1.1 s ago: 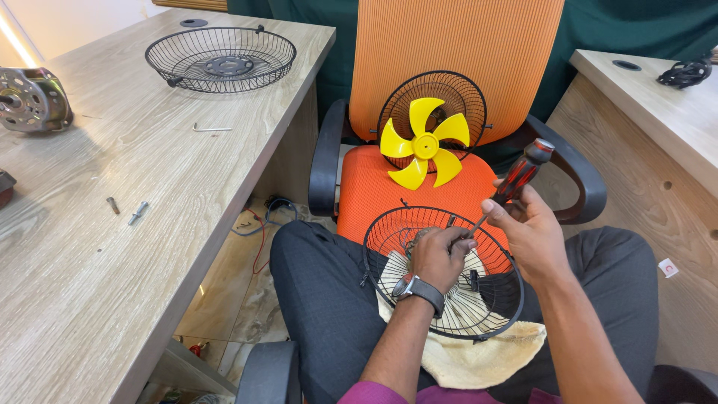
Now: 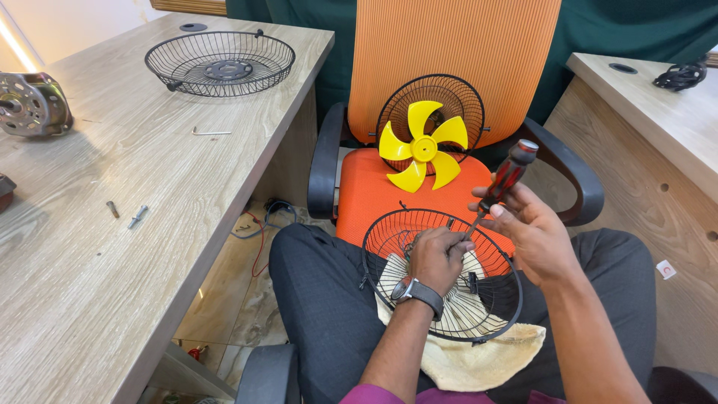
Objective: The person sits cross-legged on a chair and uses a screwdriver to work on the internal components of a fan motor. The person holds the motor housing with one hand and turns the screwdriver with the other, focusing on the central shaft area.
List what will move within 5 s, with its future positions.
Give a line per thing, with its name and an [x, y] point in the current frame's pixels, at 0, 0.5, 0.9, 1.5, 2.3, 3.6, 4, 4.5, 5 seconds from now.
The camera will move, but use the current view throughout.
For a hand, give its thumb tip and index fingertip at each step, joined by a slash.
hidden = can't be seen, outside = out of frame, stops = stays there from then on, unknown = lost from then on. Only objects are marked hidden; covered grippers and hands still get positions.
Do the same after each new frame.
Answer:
right hand: [493, 209]/[492, 183] [494, 208]/[494, 180] [483, 210]/[486, 192] [480, 212]/[486, 195] [478, 208]/[487, 197] [492, 210]/[491, 185] [491, 209]/[493, 187] [488, 212]/[490, 187] [495, 206]/[495, 187]

